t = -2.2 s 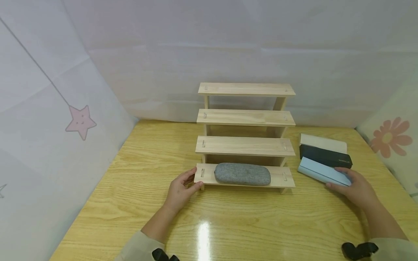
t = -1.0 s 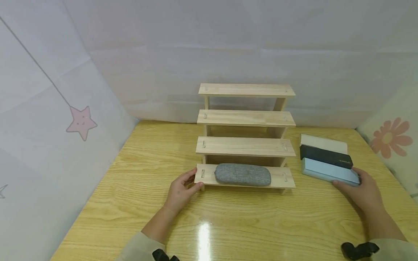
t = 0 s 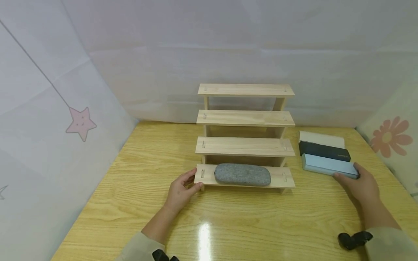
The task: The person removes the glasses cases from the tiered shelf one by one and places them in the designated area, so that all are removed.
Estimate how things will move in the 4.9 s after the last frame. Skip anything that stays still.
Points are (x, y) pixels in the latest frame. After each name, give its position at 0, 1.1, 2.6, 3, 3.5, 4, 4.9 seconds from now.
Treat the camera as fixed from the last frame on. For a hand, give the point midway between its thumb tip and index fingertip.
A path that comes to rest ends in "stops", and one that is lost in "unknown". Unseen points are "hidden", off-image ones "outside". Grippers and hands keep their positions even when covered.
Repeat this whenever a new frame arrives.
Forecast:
right hand: (343, 167) (344, 161) (299, 153) (286, 156) (269, 164) (256, 170) (242, 174)

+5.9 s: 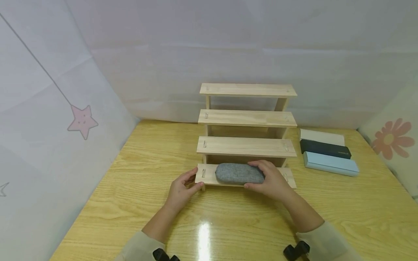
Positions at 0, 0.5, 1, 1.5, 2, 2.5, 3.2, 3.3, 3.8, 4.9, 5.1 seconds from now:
gray oval fabric glasses case: (244, 174) (244, 174) (253, 170) (267, 164) (287, 160) (306, 159) (329, 160) (331, 162) (335, 167) (331, 177) (331, 178)
right hand: (241, 174) (243, 174) (253, 171) (267, 166) (288, 162) (307, 160) (331, 162) (333, 163) (337, 168) (332, 178) (332, 180)

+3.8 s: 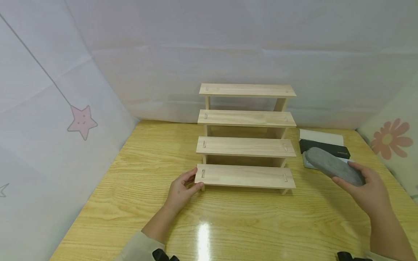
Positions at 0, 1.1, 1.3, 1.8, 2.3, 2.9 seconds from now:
gray oval fabric glasses case: (334, 167) (330, 177) (330, 178) (329, 181) (329, 182) hidden
right hand: (336, 168) (331, 178) (331, 180) (330, 183) (331, 183) unknown

